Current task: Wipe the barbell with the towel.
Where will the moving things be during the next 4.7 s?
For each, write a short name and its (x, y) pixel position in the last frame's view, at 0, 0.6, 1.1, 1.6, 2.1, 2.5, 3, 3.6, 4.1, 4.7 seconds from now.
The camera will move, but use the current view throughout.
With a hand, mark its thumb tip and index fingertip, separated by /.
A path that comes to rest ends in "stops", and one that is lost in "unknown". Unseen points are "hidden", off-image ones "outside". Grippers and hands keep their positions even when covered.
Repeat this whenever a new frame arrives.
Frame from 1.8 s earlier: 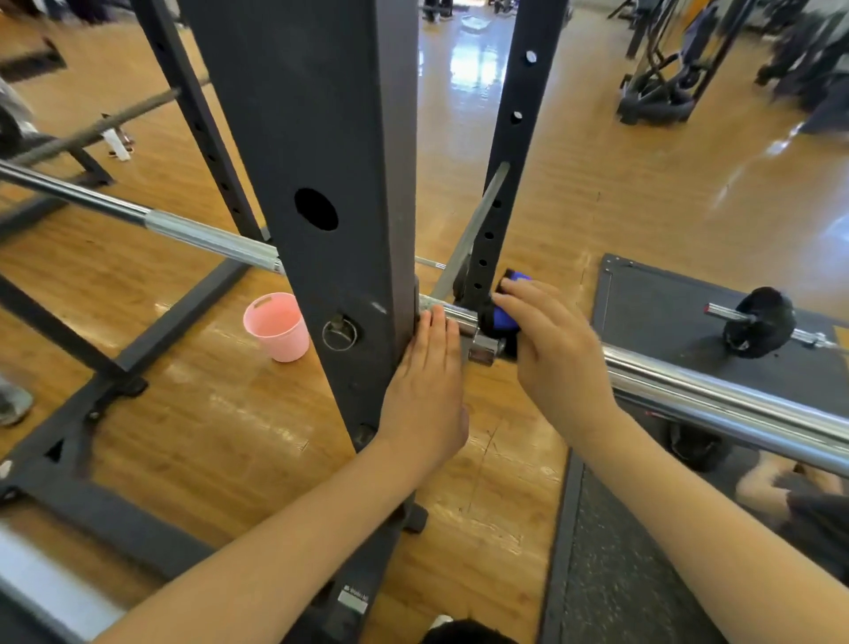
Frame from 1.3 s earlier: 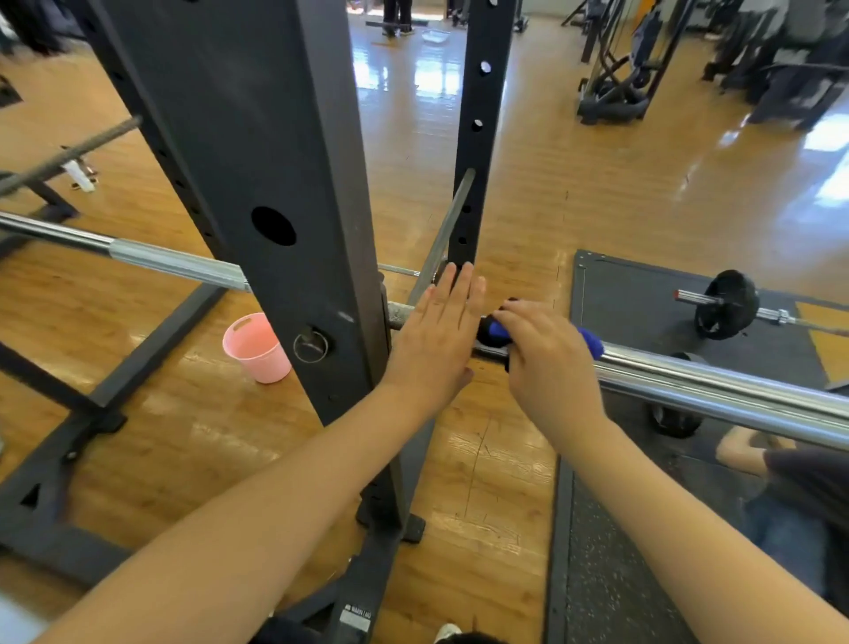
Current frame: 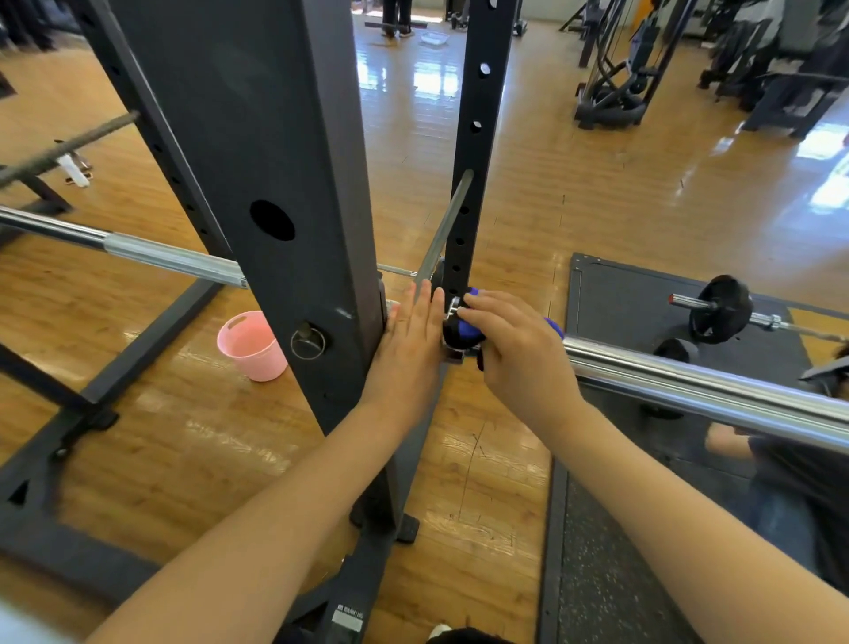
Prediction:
blue towel with black edge: (488, 327) (510, 350) (560, 326) (510, 315) (491, 333) (490, 344) (532, 324) (491, 340) (536, 328) (537, 347)
long chrome barbell: (440, 323) (449, 326) (466, 331) (455, 327) (439, 326) (448, 328) (464, 329) (446, 322) (456, 329) (460, 331)
left hand: (434, 338)/(433, 280) (435, 341)/(434, 282) (455, 370)/(453, 281) (450, 351)/(441, 259) (443, 355)/(418, 284) (463, 384)/(421, 289) (445, 349)/(460, 283) (444, 343)/(424, 266) (462, 374)/(442, 273) (460, 357)/(467, 269)
right hand: (487, 348)/(465, 309) (493, 390)/(463, 357) (559, 335)/(535, 307) (508, 323)/(486, 296) (481, 369)/(444, 342) (474, 377)/(443, 359) (530, 335)/(505, 314) (482, 373)/(446, 352) (533, 340)/(515, 318) (530, 373)/(505, 333)

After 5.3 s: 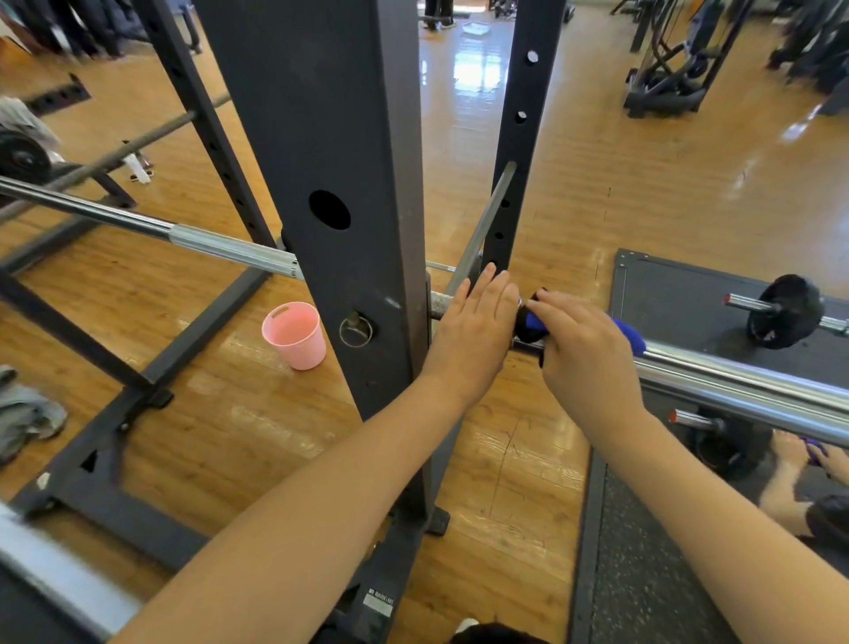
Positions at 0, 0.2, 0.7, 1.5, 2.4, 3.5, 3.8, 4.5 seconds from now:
blue towel with black edge: (578, 331) (596, 348) (587, 348) (595, 351) (588, 349) (609, 357) (566, 351) (582, 353)
left hand: (489, 354)/(498, 293) (490, 359)/(503, 298) (500, 334)/(513, 272) (491, 359)/(504, 284) (493, 333)/(506, 277) (498, 336)/(519, 279) (500, 333)/(516, 276) (498, 335)/(513, 274)
right hand: (555, 342)/(538, 305) (574, 383)/(552, 338) (563, 357)/(549, 318) (573, 359)/(559, 318) (533, 350)/(543, 315) (573, 357)/(571, 325) (535, 361)/(525, 327) (540, 354)/(547, 318)

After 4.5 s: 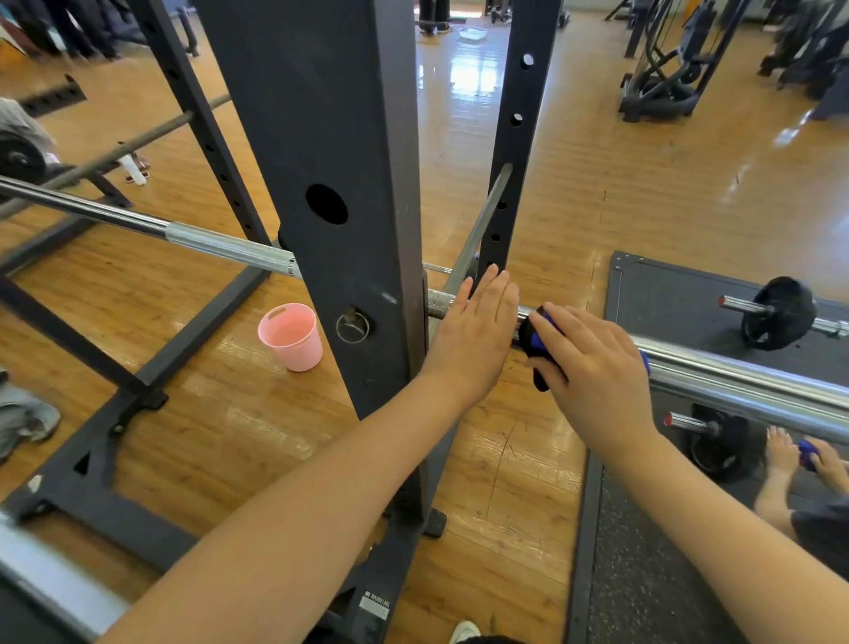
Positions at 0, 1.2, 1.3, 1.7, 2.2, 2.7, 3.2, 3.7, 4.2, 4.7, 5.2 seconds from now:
blue towel with black edge: (578, 349) (581, 349) (588, 351) (598, 352) (595, 353) (608, 360) (601, 359) (598, 355) (586, 354) (604, 358) (616, 362)
left hand: (495, 332)/(509, 272) (487, 352)/(499, 280) (481, 364)/(491, 290) (489, 339)/(509, 271) (504, 347)/(509, 263) (487, 341)/(499, 280) (495, 337)/(513, 267) (493, 355)/(502, 286) (491, 340)/(497, 275) (498, 338)/(513, 280) (487, 353)/(497, 280)
right hand: (537, 351)/(543, 315) (557, 349)/(541, 324) (565, 350)/(550, 324) (569, 358)/(558, 326) (565, 362)/(551, 332) (578, 364)/(562, 339) (570, 358)/(558, 332) (566, 359)/(561, 321) (556, 359)/(548, 322) (571, 363)/(565, 324) (590, 357)/(576, 330)

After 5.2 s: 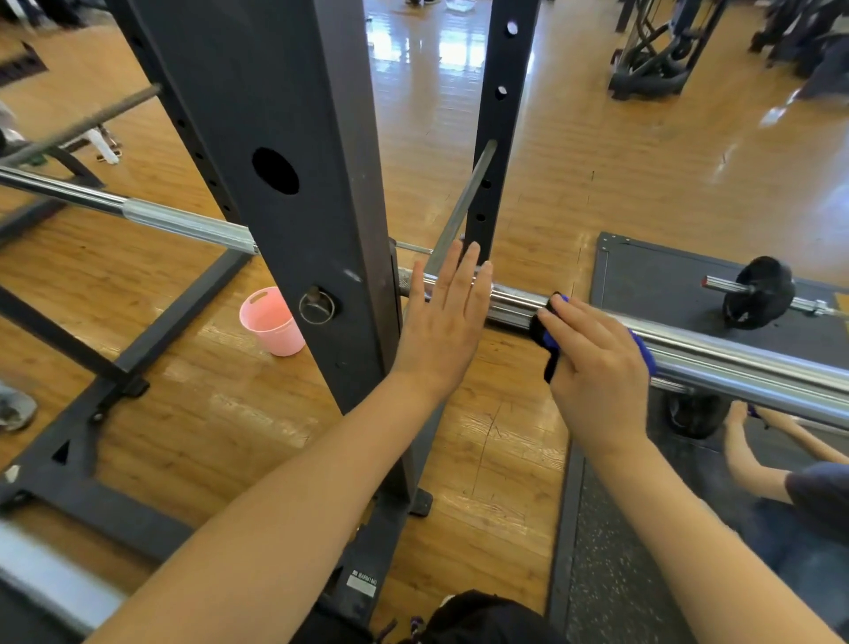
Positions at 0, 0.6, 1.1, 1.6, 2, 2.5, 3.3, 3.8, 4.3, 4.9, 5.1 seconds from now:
blue towel with black edge: (590, 340) (581, 336) (554, 337) (604, 347) (596, 345) (603, 346) (592, 337) (608, 343) (619, 352) (641, 348) (635, 354)
left hand: (463, 333)/(471, 257) (494, 343)/(498, 238) (475, 327)/(508, 239) (513, 325)/(530, 273) (517, 315)/(526, 265) (512, 324)/(534, 259) (517, 344)/(526, 268) (502, 328)/(514, 278) (523, 343)/(522, 268) (470, 314)/(515, 236) (474, 328)/(509, 238)
right hand: (564, 335)/(550, 308) (554, 330)/(544, 300) (532, 339)/(515, 311) (583, 339)/(571, 310) (568, 334)/(559, 307) (580, 336)/(571, 308) (563, 325)/(554, 292) (581, 329)/(572, 296) (587, 348)/(583, 317) (629, 336)/(611, 306) (609, 346)/(602, 316)

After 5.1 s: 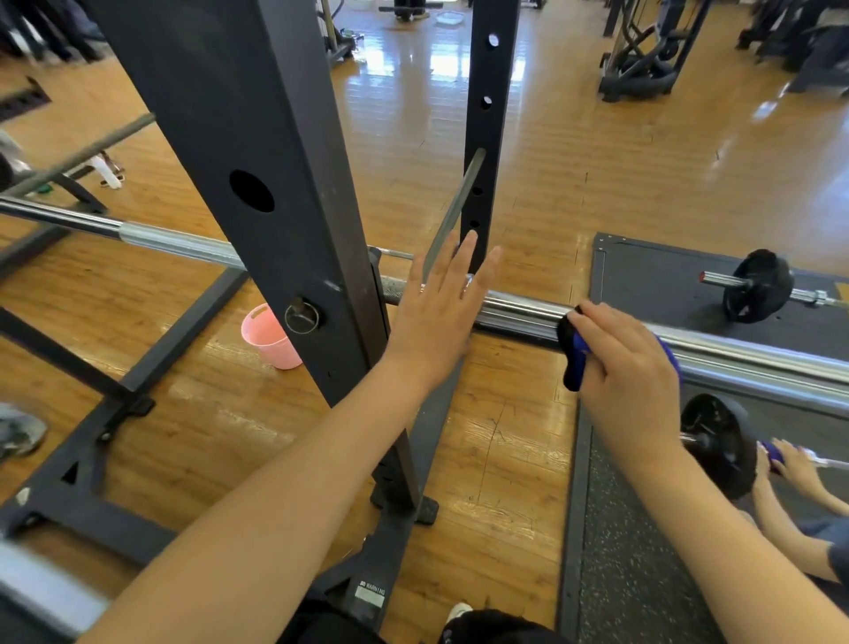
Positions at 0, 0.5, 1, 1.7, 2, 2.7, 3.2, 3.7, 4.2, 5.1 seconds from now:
blue towel with black edge: (613, 349) (562, 340) (574, 342) (584, 344) (622, 352) (606, 347) (599, 349) (587, 341) (613, 352) (614, 342)
left hand: (460, 332)/(486, 243) (450, 337)/(457, 267) (463, 331)/(472, 255) (470, 327)/(474, 260) (471, 331)/(475, 258) (467, 333)/(473, 259) (461, 327)/(467, 258) (462, 336)/(473, 266) (446, 339)/(454, 263) (463, 334)/(480, 246)
right hand: (588, 343)/(581, 314) (532, 348)/(518, 317) (536, 349)/(534, 310) (556, 348)/(543, 314) (600, 347)/(588, 315) (574, 347)/(568, 310) (558, 342)/(566, 306) (566, 330)/(558, 301) (595, 347)/(590, 317) (585, 328)/(573, 303)

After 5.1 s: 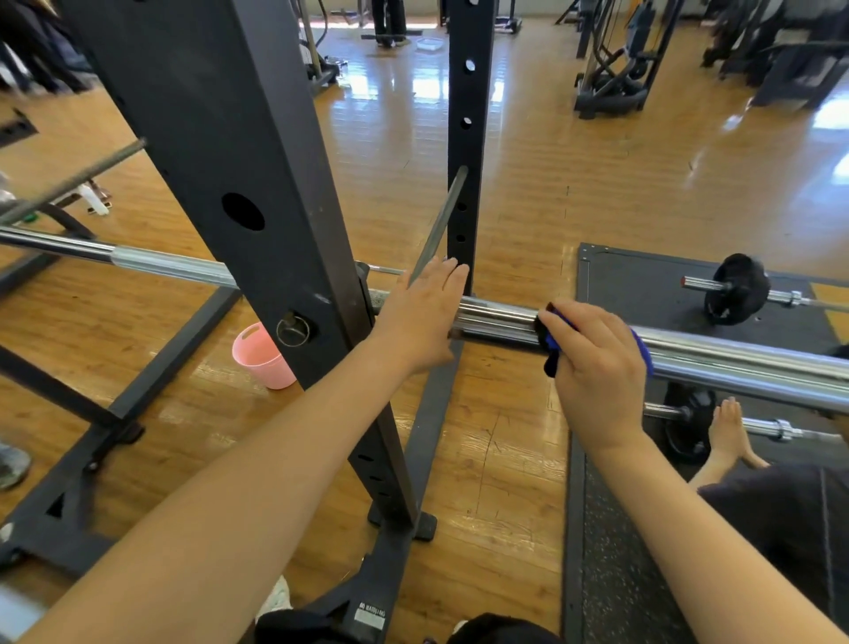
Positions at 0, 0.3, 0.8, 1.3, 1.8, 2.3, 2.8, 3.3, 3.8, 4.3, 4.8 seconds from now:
blue towel with black edge: (592, 343) (573, 345) (548, 344) (580, 349) (559, 342) (555, 346) (577, 347) (569, 345) (550, 340) (552, 344) (586, 343)
left hand: (450, 342)/(463, 257) (446, 368)/(436, 281) (478, 346)/(459, 248) (464, 343)/(470, 266) (447, 362)/(451, 280) (447, 340)/(470, 262) (426, 345)/(442, 275) (435, 352)/(445, 267) (443, 327)/(455, 252) (444, 335)/(444, 250) (444, 343)/(464, 252)
right hand: (564, 330)/(552, 308) (519, 345)/(535, 306) (521, 364)/(503, 323) (551, 362)/(536, 327) (530, 344)/(519, 307) (526, 352)/(515, 313) (551, 353)/(535, 325) (545, 353)/(533, 318) (520, 346)/(508, 307) (526, 354)/(511, 318) (555, 340)/(544, 309)

